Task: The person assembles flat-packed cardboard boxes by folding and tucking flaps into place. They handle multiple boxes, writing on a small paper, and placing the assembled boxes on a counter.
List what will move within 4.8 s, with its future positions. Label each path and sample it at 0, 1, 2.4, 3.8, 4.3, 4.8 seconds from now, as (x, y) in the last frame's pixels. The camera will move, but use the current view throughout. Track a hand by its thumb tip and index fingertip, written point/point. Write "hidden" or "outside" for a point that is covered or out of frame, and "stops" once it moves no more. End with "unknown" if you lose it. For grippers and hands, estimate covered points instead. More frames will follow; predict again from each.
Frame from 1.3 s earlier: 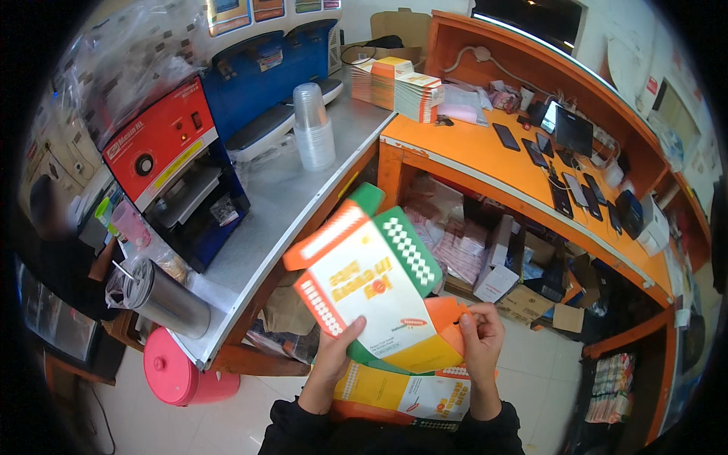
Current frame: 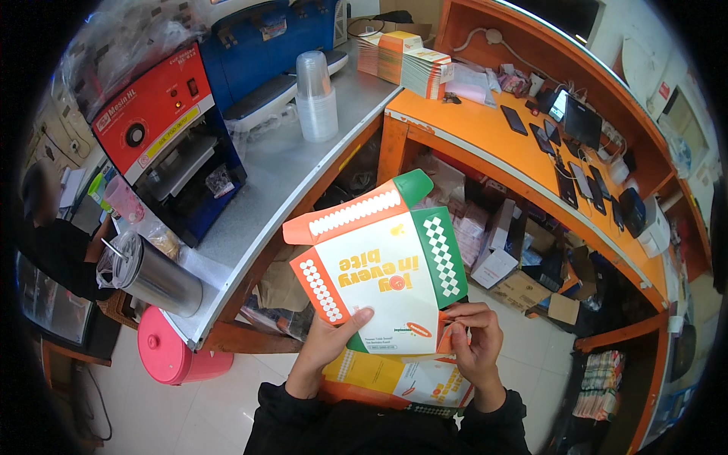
printed cardboard food box: (378, 279) (385, 277) (331, 287) (367, 297) (373, 273) (392, 286)
left hand: (369, 312)/(363, 287) (380, 325)/(376, 294) (380, 328)/(369, 308) (391, 324)/(385, 324) (396, 319)/(389, 308) (407, 325)/(412, 312)
right hand: (448, 326)/(455, 322) (458, 296)/(486, 269) (387, 335)/(390, 304) (406, 325)/(414, 318) (398, 317)/(405, 302) (406, 321)/(415, 284)

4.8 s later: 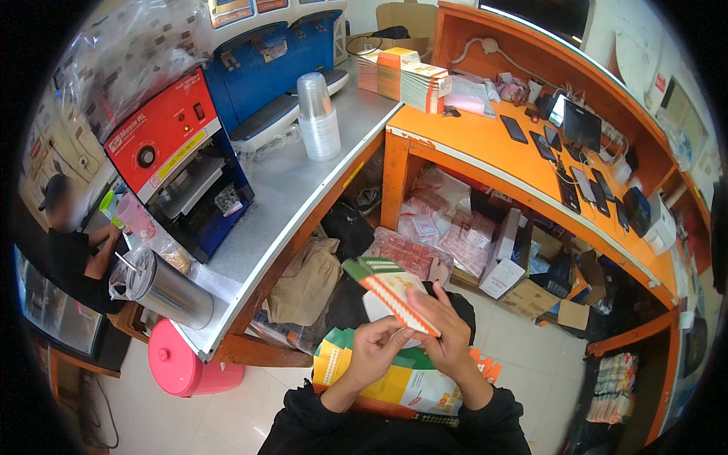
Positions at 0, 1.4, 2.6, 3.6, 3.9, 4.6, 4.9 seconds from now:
printed cardboard food box: (395, 298) (410, 285) (431, 245) stops
printed cardboard food box: (406, 382) (406, 382) (406, 382) (388, 378) (384, 381) stops
left hand: (410, 334)/(414, 322) (397, 324)/(392, 331) (345, 358)/(325, 331) (363, 372)/(356, 350) (356, 374)/(348, 355) (356, 371)/(347, 356) (356, 359)/(348, 354)
right hand: (409, 331)/(416, 295) (404, 336)/(407, 332) (402, 306)/(403, 271) (389, 371)/(392, 344) (387, 376)/(386, 351) (382, 382)/(380, 365) (391, 364)/(397, 358)

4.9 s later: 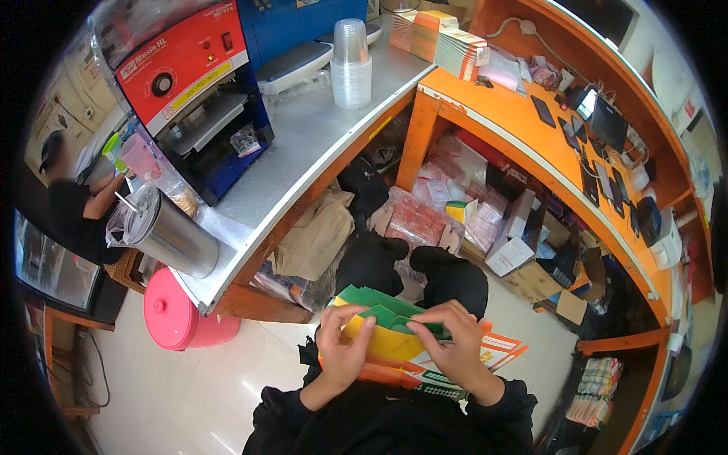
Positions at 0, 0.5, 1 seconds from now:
printed cardboard food box: (404, 345) (415, 351) (437, 322)
left hand: (371, 319)/(362, 313) (416, 311)/(411, 313) (405, 320)/(408, 302)
right hand: (409, 328)/(418, 322) (426, 343)/(425, 328) (483, 264)/(501, 237)

